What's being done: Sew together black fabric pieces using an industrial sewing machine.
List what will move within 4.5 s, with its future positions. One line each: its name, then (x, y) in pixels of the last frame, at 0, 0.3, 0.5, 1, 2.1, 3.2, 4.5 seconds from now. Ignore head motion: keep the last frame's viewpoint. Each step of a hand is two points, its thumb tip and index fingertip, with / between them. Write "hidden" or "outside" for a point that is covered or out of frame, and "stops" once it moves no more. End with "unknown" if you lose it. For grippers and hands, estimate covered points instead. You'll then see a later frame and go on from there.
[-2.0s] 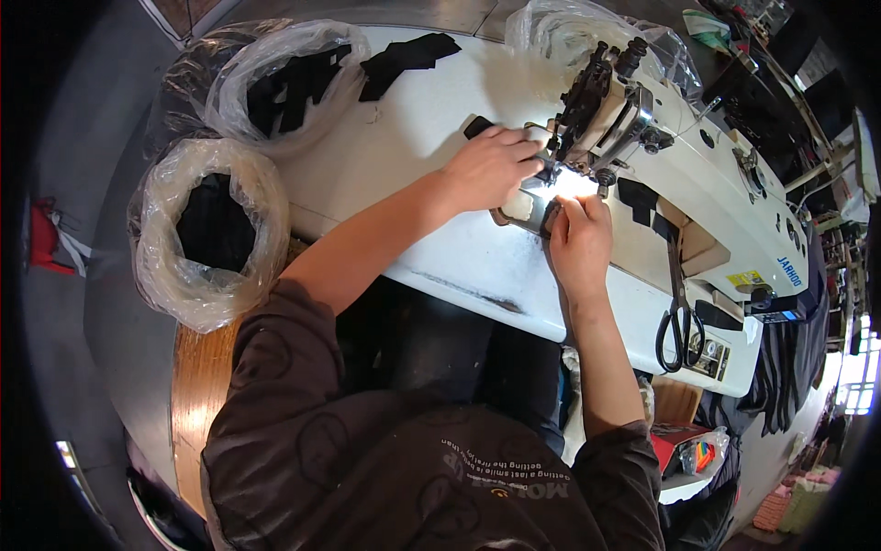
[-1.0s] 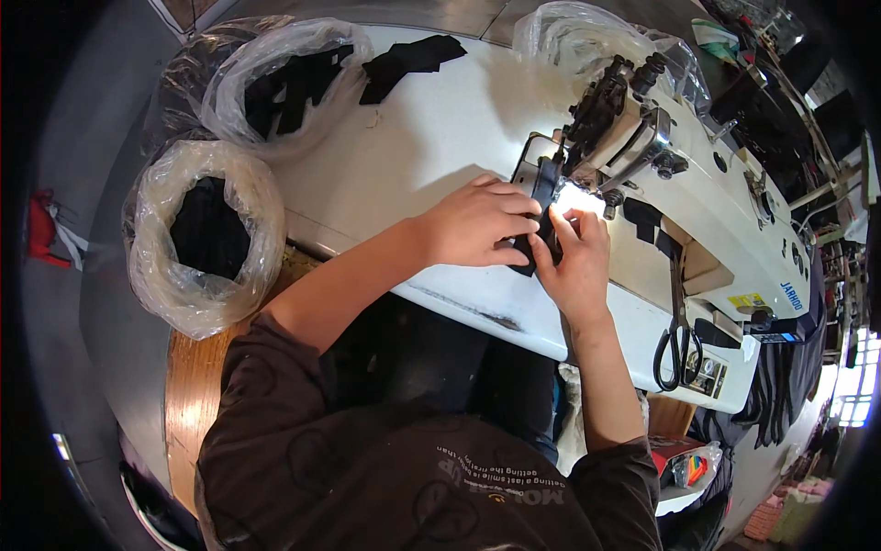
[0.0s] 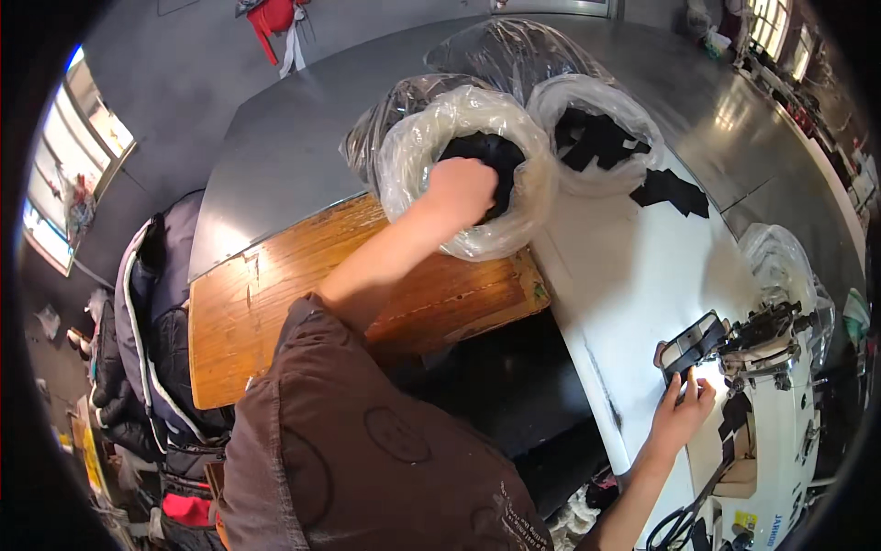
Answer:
black fabric strip: (692, 354) (693, 359) (698, 354) (701, 360) (703, 361) (709, 357) (719, 331)
small black fabric patch: hidden hidden hidden (490, 99) (676, 374) (676, 374) hidden
left hand: (486, 198)/(481, 197) (460, 190)/(451, 184) (448, 176)/(437, 173) (469, 126)/(483, 112) (675, 371)/(677, 368) (658, 370)/(673, 373) (684, 348)/(689, 344)

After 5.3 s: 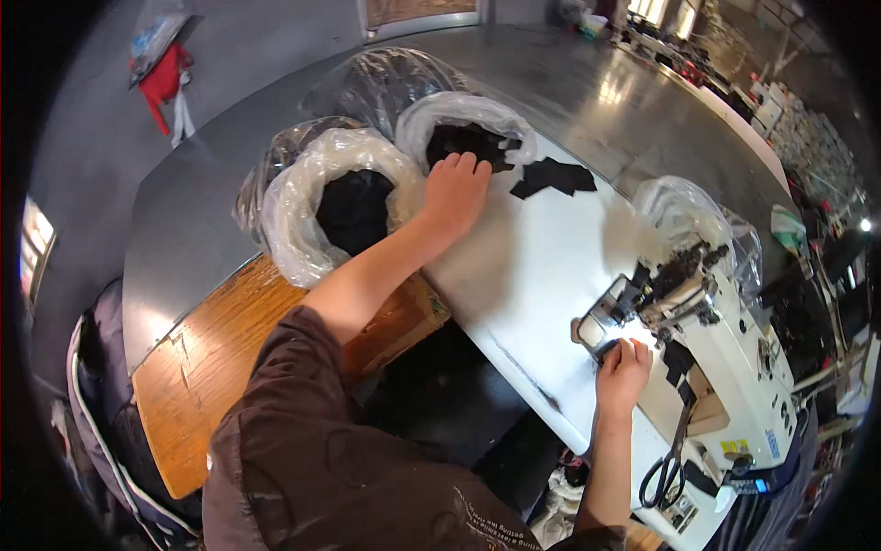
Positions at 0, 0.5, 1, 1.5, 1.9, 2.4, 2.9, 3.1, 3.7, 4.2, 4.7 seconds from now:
black fabric strip: hidden (601, 357) (617, 372) (608, 356) (611, 363) (609, 359) (609, 358) (613, 341) (615, 342) (617, 335) (622, 324)
small black fabric patch: hidden (671, 367) (671, 367) (608, 323) (600, 346) (605, 352) (606, 352) (608, 332) (610, 334) (613, 328) (618, 320)
left hand: (477, 189)/(479, 183) (584, 341)/(590, 329) (590, 397)/(609, 375) (612, 322)/(612, 318) (600, 338)/(602, 335) (586, 361)/(602, 350) (585, 361)/(602, 352) (584, 338)/(602, 332) (584, 337)/(599, 333) (586, 334)/(601, 328) (595, 327)/(610, 315)
right hand: (618, 346)/(619, 340) (600, 379)/(604, 379) (680, 391)/(685, 379) (616, 368)/(617, 363) (609, 372)/(613, 357) (607, 374)/(614, 357) (604, 374)/(611, 357) (606, 358)/(612, 341) (608, 359)/(613, 340) (611, 354)/(616, 335) (611, 350)/(623, 330)

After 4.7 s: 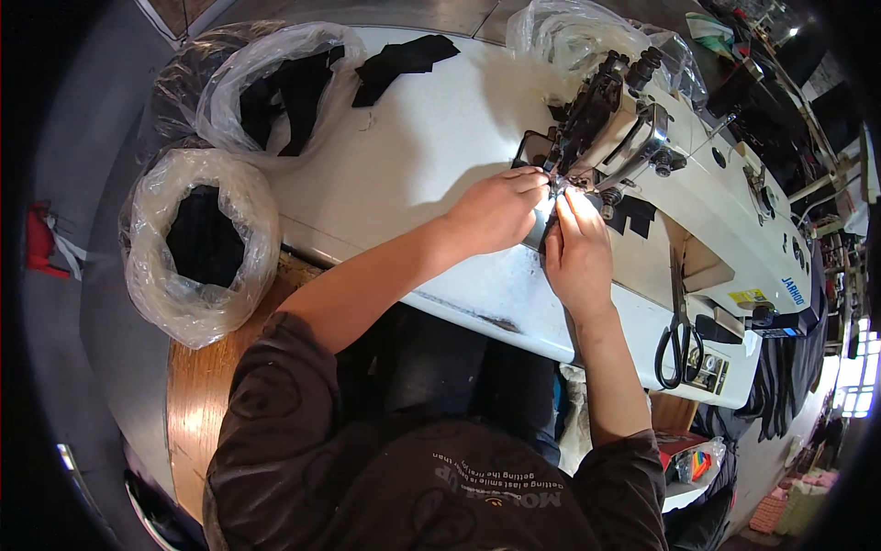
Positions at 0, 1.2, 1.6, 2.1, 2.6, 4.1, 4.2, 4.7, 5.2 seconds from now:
black-handled scissors: (680, 318) (680, 318) (678, 321) (677, 368) (541, 235) (669, 306) stops
black fabric strip: (557, 193) (524, 142) (475, 157) (465, 168) (467, 169) (526, 197) stops
small black fabric patch: (553, 186) (548, 206) (543, 199) (545, 199) (543, 194) hidden hidden hidden hidden
left hand: (526, 209)/(539, 187) (532, 214)/(538, 203) (510, 194)/(521, 173) (508, 182)/(510, 169) (507, 167)/(502, 163) (526, 211)/(527, 208) (529, 211)/(529, 208) (538, 208)/(533, 200) (508, 218)/(531, 210)
right hand: (557, 229)/(562, 200) (628, 199)/(641, 190) (676, 337)/(684, 320) (670, 374)/(665, 360) (561, 204)/(526, 253) (554, 229)/(556, 218) (552, 222)/(555, 213) (558, 232)/(558, 217) (558, 234)/(554, 217)

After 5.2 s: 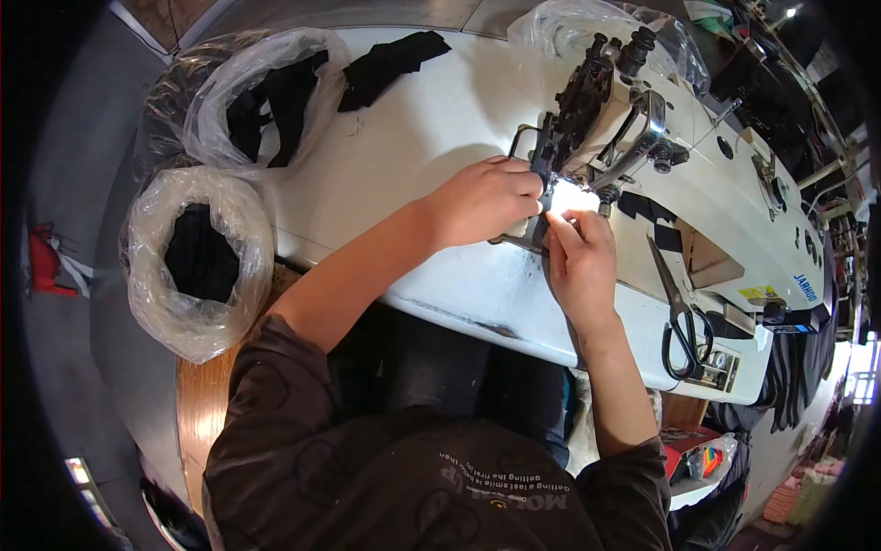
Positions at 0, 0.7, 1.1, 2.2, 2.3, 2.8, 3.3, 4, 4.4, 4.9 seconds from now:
black fabric strip: (523, 197) (526, 182) (522, 172) (479, 169) (481, 163) (483, 155) (525, 256) (523, 204) (541, 187) (526, 190)
left hand: (504, 218)/(528, 209) (509, 212)/(532, 199) (511, 207)/(533, 190) (513, 221)/(528, 205) (515, 213)/(529, 200) (514, 201)/(534, 183) (521, 237)/(523, 210) (516, 197)/(521, 168) (311, 248)/(308, 256) (167, 242)/(164, 229)
right hand: (557, 233)/(552, 215) (564, 233)/(548, 209) (564, 227)/(553, 203) (562, 232)/(549, 209) (561, 229)/(549, 206) (566, 226)/(556, 204) (544, 236)/(549, 212) (534, 231)/(541, 203) (553, 222)/(559, 200) (534, 225)/(543, 204)

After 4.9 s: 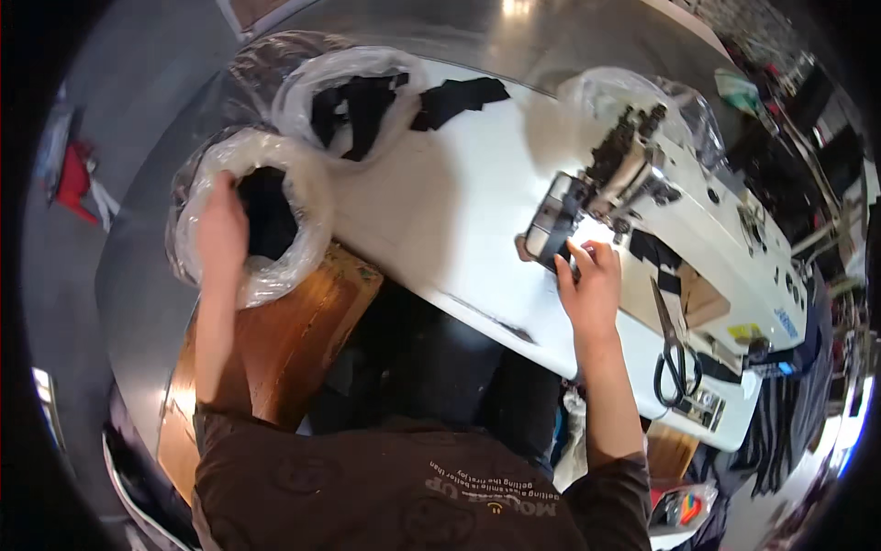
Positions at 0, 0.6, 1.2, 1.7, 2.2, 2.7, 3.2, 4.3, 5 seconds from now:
black fabric strip: (562, 229) (574, 224) (571, 228) (573, 224) (574, 222) (585, 196) (597, 208) (581, 198) (581, 198)
small black fabric patch: hidden (569, 252) (563, 251) (565, 251) (564, 252) (576, 228) hidden hidden hidden
left hand: (237, 190)/(237, 178) (548, 246)/(567, 244) (549, 260)/(563, 256) (554, 263)/(563, 255) (552, 261)/(555, 256) (564, 239)/(572, 231) (550, 220)/(555, 211) (549, 250)/(552, 234) (569, 310)/(594, 305)
right hand: (564, 260)/(573, 243) (573, 262)/(581, 247) (578, 265)/(582, 248) (571, 266)/(580, 248) (568, 269)/(574, 255) (576, 265)/(578, 251) (589, 267)/(589, 256) (644, 297)/(652, 290) (604, 311)/(606, 290)

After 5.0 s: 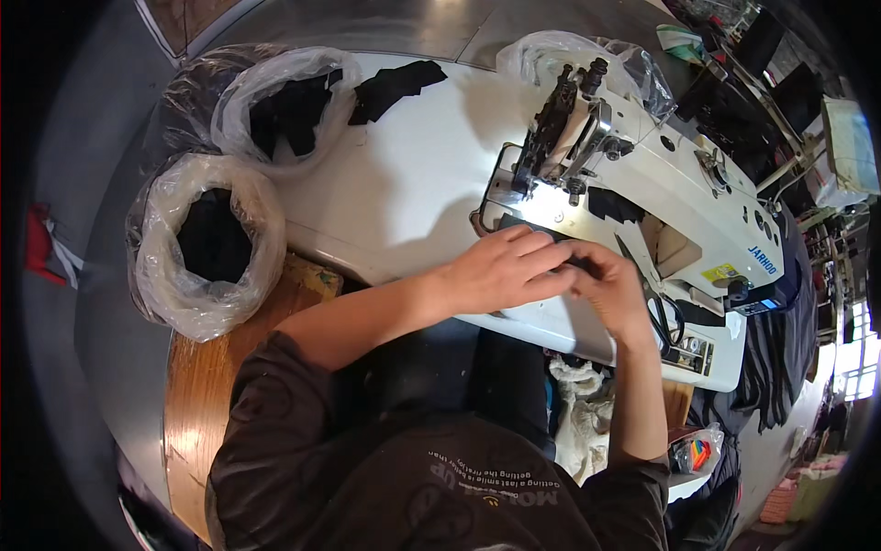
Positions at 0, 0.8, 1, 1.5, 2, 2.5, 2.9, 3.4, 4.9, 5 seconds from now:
black fabric strip: (542, 242) (542, 231) (543, 233) (543, 228) (543, 228) (543, 223) (542, 223) (541, 202) (518, 161) (513, 162)
small black fabric patch: (578, 264) (525, 225) (528, 223) (524, 218) (526, 218) (526, 217) (525, 215) (530, 196) (518, 214) (514, 212)
left hand: (532, 278)/(557, 268) (499, 234)/(511, 225) (505, 242)/(512, 231) (514, 248)/(520, 228) (517, 247)/(523, 231) (508, 226)/(516, 217) (504, 223)/(515, 218) (512, 216)/(520, 201) (511, 197)/(516, 180) (505, 191)/(512, 172)
right hand: (569, 272)/(567, 250) (536, 247)/(535, 229) (537, 248)/(538, 229) (536, 246)/(535, 223) (537, 250)/(537, 225) (535, 242)/(533, 221) (533, 243)/(530, 221) (534, 232)/(534, 208) (659, 326)/(663, 299) (662, 330)/(666, 296)

